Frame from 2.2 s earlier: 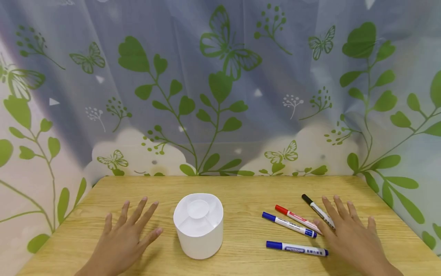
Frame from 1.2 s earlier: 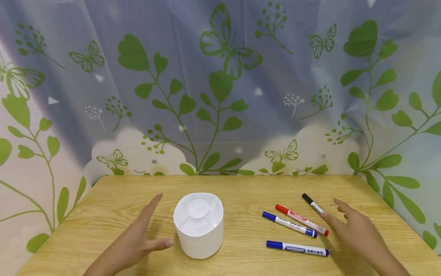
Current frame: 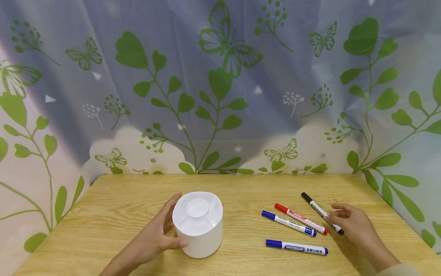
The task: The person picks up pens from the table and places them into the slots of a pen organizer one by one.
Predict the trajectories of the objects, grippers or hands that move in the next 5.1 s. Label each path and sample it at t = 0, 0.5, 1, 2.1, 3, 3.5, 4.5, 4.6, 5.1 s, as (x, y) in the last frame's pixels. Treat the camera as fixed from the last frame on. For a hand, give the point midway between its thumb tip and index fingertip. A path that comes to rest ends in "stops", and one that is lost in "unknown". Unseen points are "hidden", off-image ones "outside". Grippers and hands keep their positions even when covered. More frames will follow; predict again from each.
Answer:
black-capped marker: (322, 213) (321, 212) (320, 210) (323, 201) (302, 193) (286, 190) (253, 190) (247, 191) (231, 200)
right hand: (323, 206) (323, 209) (324, 210) (326, 198) (310, 184) (293, 178) (262, 173) (257, 174) (238, 187)

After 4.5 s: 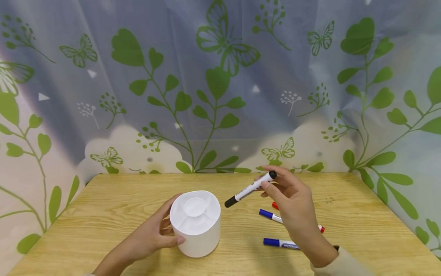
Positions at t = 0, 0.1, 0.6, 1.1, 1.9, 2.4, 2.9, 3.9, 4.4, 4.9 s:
black-capped marker: (251, 189) (245, 190) (229, 199) (221, 205) (217, 213) (218, 213) (217, 212) (215, 200) stops
right hand: (259, 172) (255, 173) (236, 186) (223, 194) (214, 210) (215, 211) (215, 208) (277, 193) (295, 198) (303, 202)

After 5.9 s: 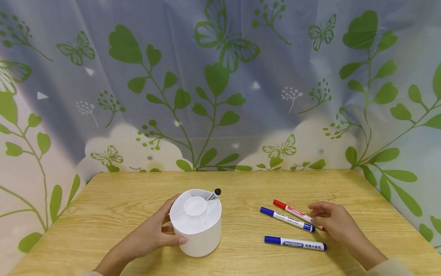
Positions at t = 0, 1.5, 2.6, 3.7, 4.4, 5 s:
red-capped marker: (298, 215) (300, 208) (294, 197) (266, 190) (241, 190) (225, 199)
right hand: (305, 209) (305, 202) (300, 183) (276, 172) (253, 172) (233, 185)

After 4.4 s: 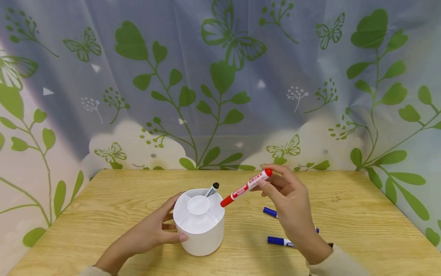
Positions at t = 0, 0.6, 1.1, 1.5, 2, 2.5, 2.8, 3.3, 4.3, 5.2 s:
red-capped marker: (247, 188) (229, 196) (223, 203) (220, 209) (219, 213) (218, 214) (218, 213) (217, 214) (218, 202) (218, 202)
right hand: (258, 171) (237, 183) (226, 195) (221, 203) (216, 209) (215, 211) (216, 210) (218, 210) (280, 201) (297, 210)

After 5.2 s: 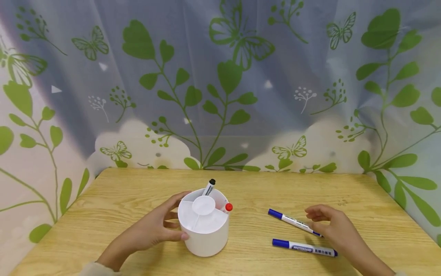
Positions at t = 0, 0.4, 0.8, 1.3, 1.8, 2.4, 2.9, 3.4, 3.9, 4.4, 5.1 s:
slim blue-capped marker: (295, 222) (295, 222) (293, 222) (294, 221) (297, 216) (297, 211) (294, 207) (285, 206) (279, 205) (267, 199) (251, 194)
right hand: (302, 213) (302, 216) (301, 220) (302, 224) (303, 213) (304, 202) (303, 194) (292, 190) (284, 186) (277, 183) (260, 179)

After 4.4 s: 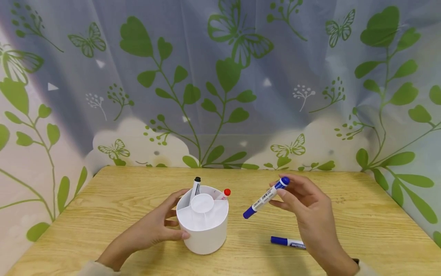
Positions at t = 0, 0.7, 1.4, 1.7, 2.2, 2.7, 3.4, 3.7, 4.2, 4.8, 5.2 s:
slim blue-capped marker: (266, 197) (249, 192) (228, 204) (223, 211) (218, 215) (216, 218) (213, 220) (213, 220) (218, 216) stops
right hand: (275, 181) (259, 177) (230, 195) (223, 203) (217, 208) (215, 213) (212, 216) (213, 215) (239, 207) (271, 211) (284, 219)

